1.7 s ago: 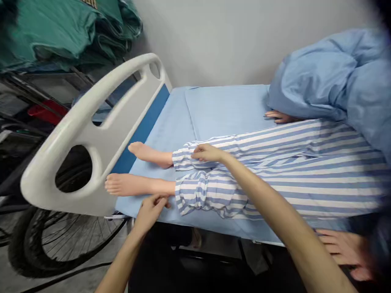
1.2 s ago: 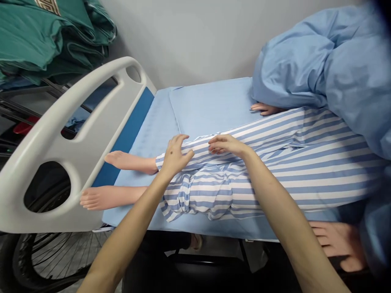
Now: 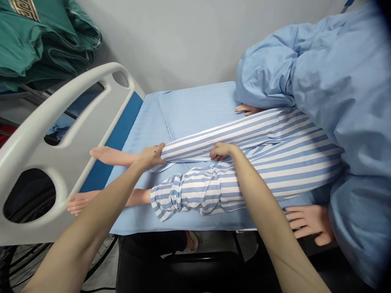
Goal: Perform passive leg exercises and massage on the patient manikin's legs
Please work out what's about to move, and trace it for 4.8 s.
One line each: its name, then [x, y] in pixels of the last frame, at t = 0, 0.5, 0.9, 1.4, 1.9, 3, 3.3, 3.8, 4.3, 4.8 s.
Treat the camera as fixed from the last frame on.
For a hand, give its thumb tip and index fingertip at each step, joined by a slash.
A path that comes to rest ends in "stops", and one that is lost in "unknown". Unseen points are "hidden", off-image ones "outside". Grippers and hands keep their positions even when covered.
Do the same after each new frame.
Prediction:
manikin leg in striped pajamas: [211, 142] [204, 127] [216, 125] [236, 87] [233, 90] [211, 138] [216, 121] [236, 84] [224, 106] [207, 137]
left hand: [166, 160]/[166, 146] [156, 143]/[155, 128] [169, 153]/[166, 141] [189, 146]/[181, 129] [191, 149]/[181, 132] [166, 159]/[165, 146] [172, 153]/[166, 142] [195, 145]/[184, 132] [177, 151]/[170, 138] [162, 155]/[162, 143]
right hand: [209, 157]/[212, 156] [215, 139]/[217, 136] [229, 124]/[228, 125] [261, 111]/[249, 112] [248, 110]/[239, 113] unknown

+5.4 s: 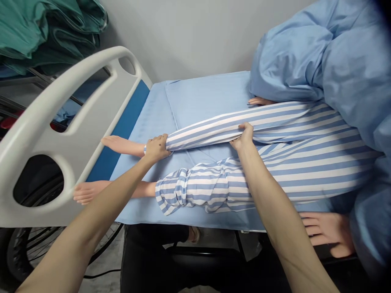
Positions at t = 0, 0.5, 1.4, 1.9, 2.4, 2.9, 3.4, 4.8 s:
manikin leg in striped pajamas: [217, 129] [240, 92] [243, 90] [217, 134] [216, 134] [215, 134] [224, 136] [224, 136]
left hand: [169, 151]/[169, 138] [186, 143]/[180, 130] [186, 147]/[180, 133] [169, 155]/[170, 141] [161, 156]/[164, 142] [160, 202]/[164, 181] [163, 195]/[164, 184] [163, 192]/[168, 173]
right hand: [239, 122]/[238, 124] [269, 110]/[259, 111] [279, 110]/[266, 110] [245, 128]/[242, 126] [245, 131]/[244, 129] [243, 131]/[243, 130] [210, 177]/[213, 170] [221, 216]/[219, 209]

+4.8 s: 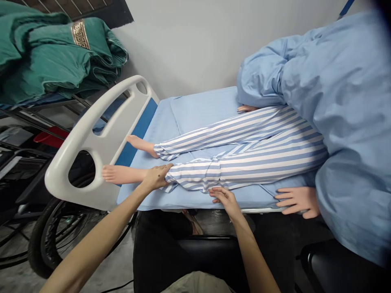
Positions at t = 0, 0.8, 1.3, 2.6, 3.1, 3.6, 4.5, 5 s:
manikin leg in striped pajamas: [219, 172] [222, 166] [247, 150] [221, 165] [221, 168] [233, 160] [252, 146] [252, 155]
left hand: [170, 179]/[173, 164] [166, 179]/[169, 164] [182, 174]/[183, 162] unknown
right hand: [214, 191]/[214, 188] [259, 180]/[248, 167] [301, 176]/[282, 154] [254, 175]/[245, 164] [248, 178]/[244, 169] [272, 181]/[260, 164] [298, 180]/[279, 155] [292, 181]/[287, 161]

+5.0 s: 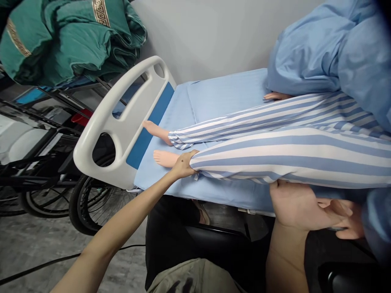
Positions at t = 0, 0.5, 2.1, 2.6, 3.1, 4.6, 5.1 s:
manikin leg in striped pajamas: [278, 155] [255, 158] [276, 145] [273, 152] [248, 159] [237, 166] [230, 166]
left hand: [197, 167]/[202, 157] [181, 165]/[184, 154] [197, 167]/[197, 151] unknown
right hand: [344, 199]/[338, 170] [294, 184]/[287, 167] [347, 193]/[317, 156] [337, 193]/[324, 166] [294, 184]/[282, 164] [262, 178]/[261, 170] [259, 178]/[257, 168]

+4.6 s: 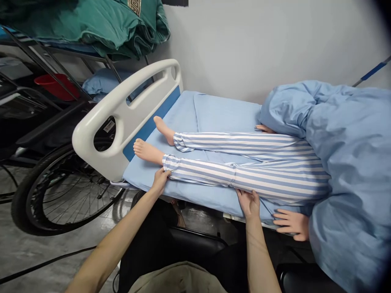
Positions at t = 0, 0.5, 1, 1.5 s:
left hand: [170, 172]/[169, 172] [162, 171]/[162, 170] [179, 148]/[181, 146] [191, 156]/[190, 154]
right hand: [252, 189]/[251, 183] [251, 188]/[250, 180] [253, 189]/[250, 180] [247, 195]/[244, 193]

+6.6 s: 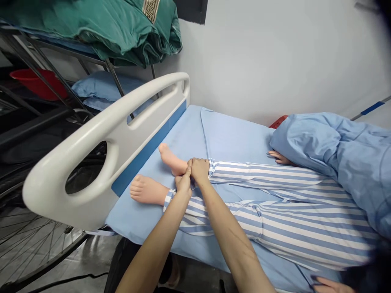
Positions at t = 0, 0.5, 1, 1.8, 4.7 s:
manikin leg in striped pajamas: [257, 221] [257, 221] [257, 221] [257, 226] [261, 227]

